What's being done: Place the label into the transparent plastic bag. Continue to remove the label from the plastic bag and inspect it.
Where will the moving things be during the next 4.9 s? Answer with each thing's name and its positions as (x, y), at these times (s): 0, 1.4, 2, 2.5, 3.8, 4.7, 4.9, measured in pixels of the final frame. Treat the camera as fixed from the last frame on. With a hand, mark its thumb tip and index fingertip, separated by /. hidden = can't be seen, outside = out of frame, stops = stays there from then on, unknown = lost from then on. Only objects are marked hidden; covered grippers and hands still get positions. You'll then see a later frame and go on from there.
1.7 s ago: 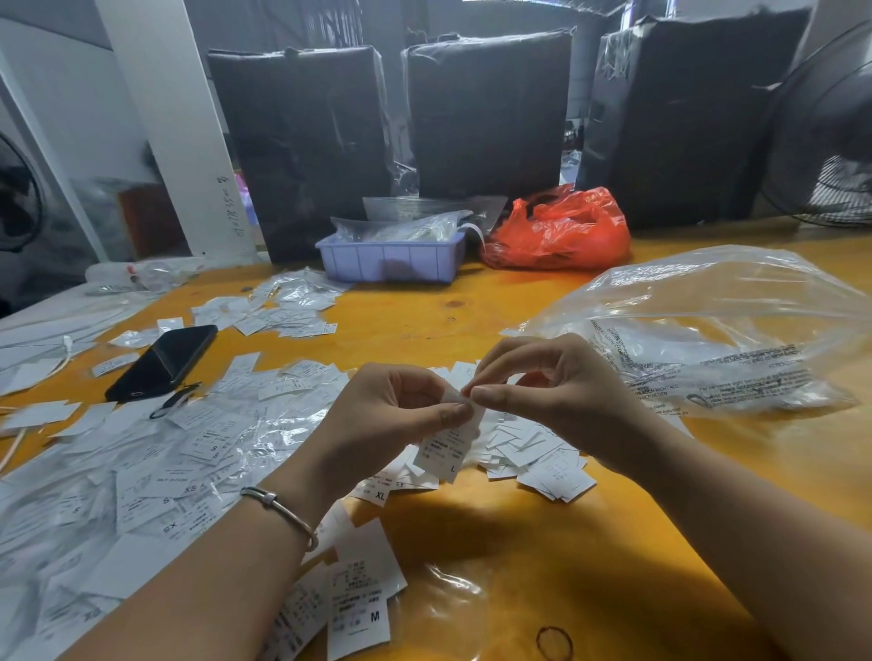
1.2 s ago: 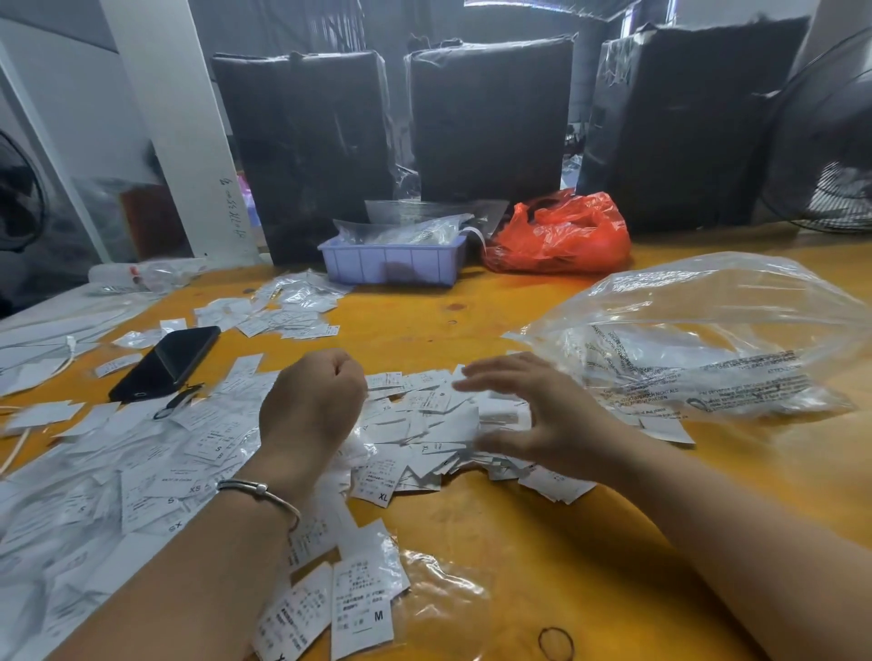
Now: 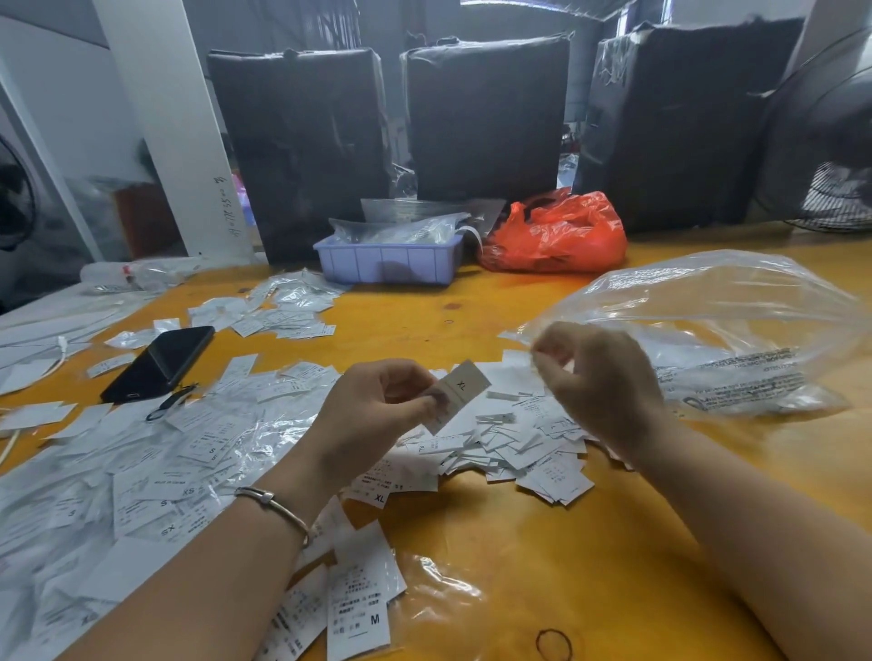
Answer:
white XL size label: (455, 395) (444, 400) (459, 396) (462, 397) (528, 354) (493, 409) (486, 400)
small clear plastic bag: hidden hidden (503, 395) (480, 420) (454, 369) (461, 409) (459, 409)
left hand: (441, 402)/(446, 400) (436, 403)/(434, 405) (459, 412)/(453, 405) (455, 407)/(455, 398) (443, 381)/(439, 355) (461, 408)/(456, 419) (466, 403)/(448, 412)
right hand: (538, 350)/(531, 356) (660, 319)/(674, 321) (508, 376)/(499, 384) (481, 379)/(474, 408) (537, 342)/(520, 312) (478, 413)/(486, 418) (482, 399)/(478, 407)

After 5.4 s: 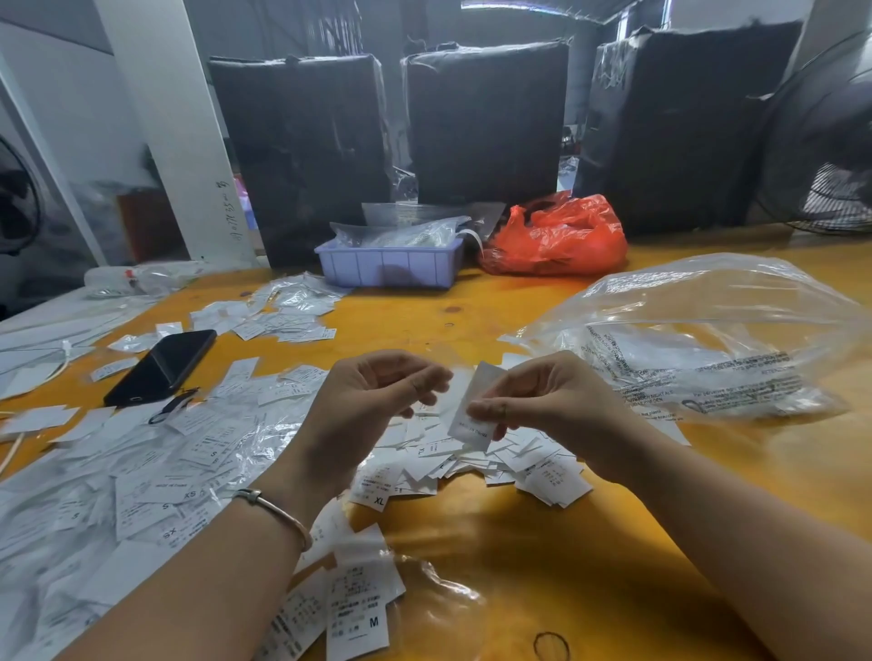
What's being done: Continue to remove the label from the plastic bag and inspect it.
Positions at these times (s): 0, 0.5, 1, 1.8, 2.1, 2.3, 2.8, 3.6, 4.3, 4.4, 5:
white XL size label: (478, 405) (477, 400) (483, 377) (527, 314) (502, 342) (498, 347) (492, 359) (491, 379) (508, 368) (503, 369) (481, 387)
small clear plastic bag: (450, 395) (458, 420) (459, 433) (468, 426) (469, 424) (468, 423) (467, 424) (463, 437) (460, 417) (460, 417) (454, 424)
left hand: (445, 378)/(449, 382) (470, 408)/(455, 421) (461, 433)/(452, 432) (472, 417)/(458, 417) (470, 415)/(456, 413) (468, 413)/(455, 411) (467, 412)/(454, 413) (466, 414)/(458, 417) (454, 400)/(451, 405) (454, 401)/(453, 404) (458, 409)/(456, 401)
right hand: (473, 409)/(470, 413) (477, 403)/(469, 407) (480, 384)/(479, 388) (514, 330)/(533, 254) (487, 360)/(505, 272) (483, 362)/(495, 283) (482, 364)/(482, 302) (491, 390)/(489, 369) (504, 380)/(512, 368) (503, 379)/(502, 355) (469, 392)/(471, 394)

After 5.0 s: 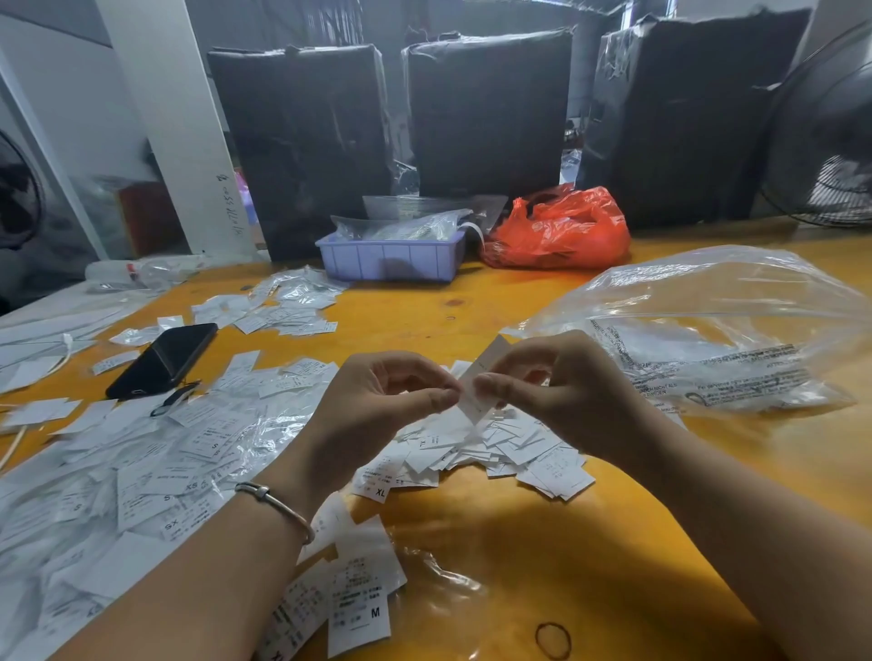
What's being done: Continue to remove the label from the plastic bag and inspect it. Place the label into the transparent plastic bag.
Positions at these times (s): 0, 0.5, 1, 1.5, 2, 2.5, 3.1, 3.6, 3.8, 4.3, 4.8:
white XL size label: (482, 379) (522, 313) (494, 353) (497, 369) (501, 404) (497, 428) (480, 425) (485, 442) (507, 390) (474, 396) (516, 328)
small clear plastic bag: (455, 416) (464, 425) (459, 430) (459, 428) (447, 441) (444, 454) (435, 458) (436, 473) (434, 453) (450, 410) (458, 426)
left hand: (460, 401)/(458, 393) (462, 413)/(459, 410) (466, 419)/(460, 404) (462, 409)/(461, 398) (468, 412)/(467, 411) (465, 442)/(469, 413) (464, 444)/(472, 409) (464, 457)/(474, 428) (453, 434)/(462, 410) (455, 388)/(455, 354) (460, 406)/(456, 398)
right hand: (471, 384)/(472, 386) (521, 320)/(519, 258) (489, 360)/(487, 291) (498, 370)/(488, 361) (501, 403)/(493, 408) (502, 415)/(494, 425) (483, 425)/(478, 431) (488, 440)/(484, 444) (505, 391)/(475, 356) (473, 393)/(476, 406) (507, 336)/(513, 269)

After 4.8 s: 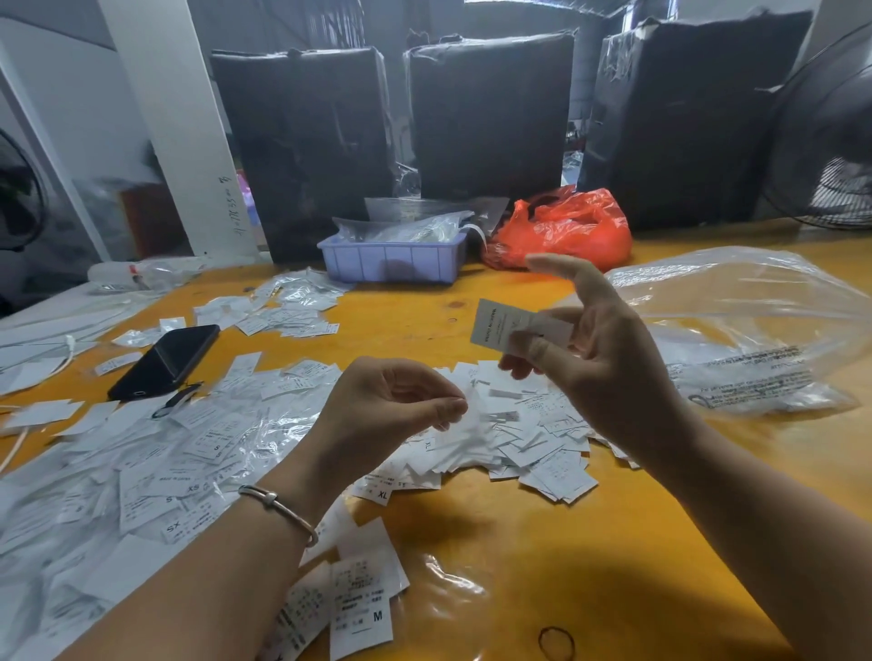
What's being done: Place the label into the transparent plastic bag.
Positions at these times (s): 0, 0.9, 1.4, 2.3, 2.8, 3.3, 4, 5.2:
white XL size label: (519, 330) (508, 371) (502, 360) (525, 329) (514, 336) (497, 361) (513, 405) (502, 424)
small clear plastic bag: (461, 428) (463, 433) (462, 423) (463, 434) (457, 433) (458, 437) (457, 447) (450, 458)
left hand: (463, 408)/(459, 400) (473, 412)/(470, 407) (465, 399)/(463, 397) (472, 416)/(463, 410) (480, 418)/(457, 409) (481, 421)/(462, 409) (483, 429)/(477, 430) (477, 443)/(481, 412)
right hand: (510, 338)/(516, 271) (504, 375)/(506, 382) (518, 368)/(485, 359) (518, 339)/(508, 284) (504, 354)/(504, 333) (489, 372)/(490, 367) (517, 408)/(510, 412) (504, 430)/(505, 439)

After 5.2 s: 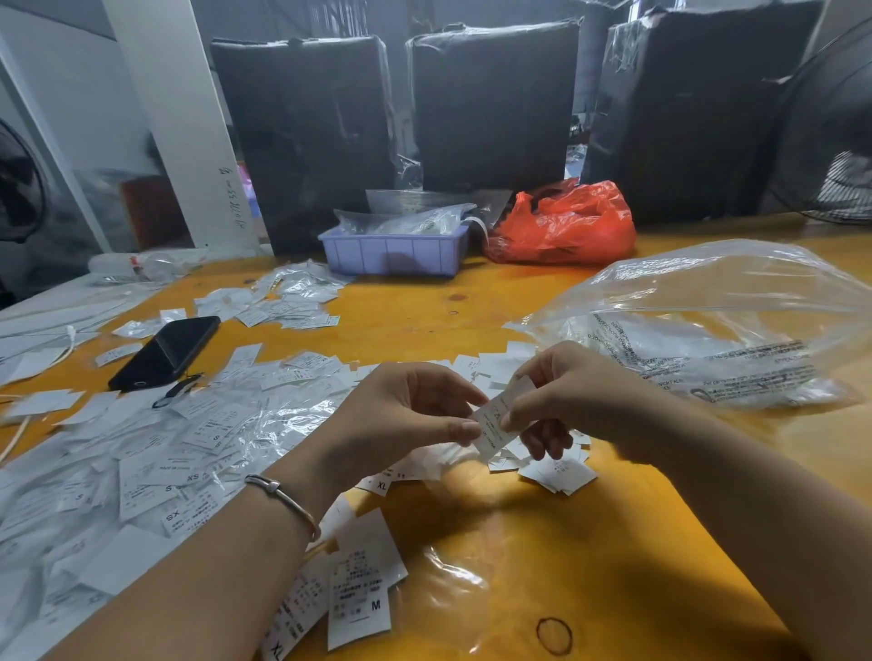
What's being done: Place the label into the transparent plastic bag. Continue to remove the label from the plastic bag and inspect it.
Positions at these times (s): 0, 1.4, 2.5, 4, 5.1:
white XL size label: (501, 416) (506, 378) (512, 350) (501, 349) (495, 397)
small clear plastic bag: (450, 450) (466, 436) (464, 420) (462, 426) (457, 430)
left hand: (476, 435)/(481, 404) (470, 445)/(476, 419) (471, 402)/(467, 400) (472, 412)/(471, 405) (470, 417)/(471, 411)
right hand: (504, 422)/(505, 431) (499, 378)/(498, 365) (500, 346)/(495, 352) (492, 347)/(498, 337) (494, 390)/(487, 388)

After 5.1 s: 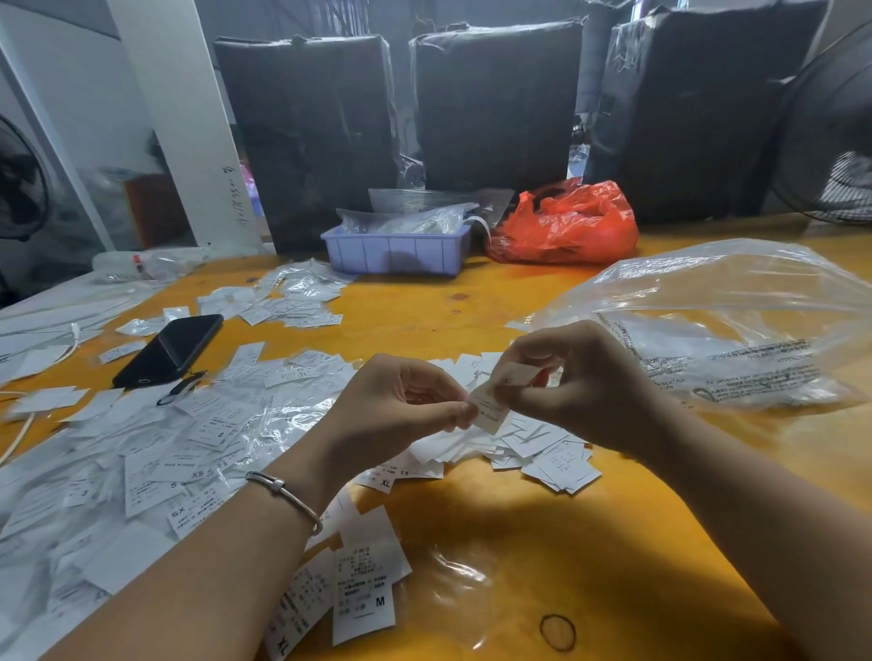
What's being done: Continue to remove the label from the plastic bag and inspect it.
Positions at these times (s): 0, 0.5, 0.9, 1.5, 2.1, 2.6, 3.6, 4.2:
white XL size label: (499, 395) (470, 388) (444, 412) hidden hidden hidden hidden hidden
small clear plastic bag: (461, 428) (458, 407) (444, 413) (347, 445) hidden hidden hidden hidden
small clear plastic bag: hidden hidden hidden hidden hidden hidden (457, 373) (440, 379)
left hand: (474, 415)/(475, 410) (470, 388)/(467, 390) (468, 382)/(468, 385) (342, 369)/(343, 397) (402, 385)/(424, 397) (409, 395)/(433, 401) (431, 374)/(438, 370) (422, 368)/(413, 358)
right hand: (498, 389)/(491, 387) (495, 363)/(495, 349) (480, 370)/(475, 374) (636, 338)/(627, 323) (663, 347)/(651, 352) (666, 339)/(655, 351) (480, 369)/(466, 355) (466, 418)/(462, 418)

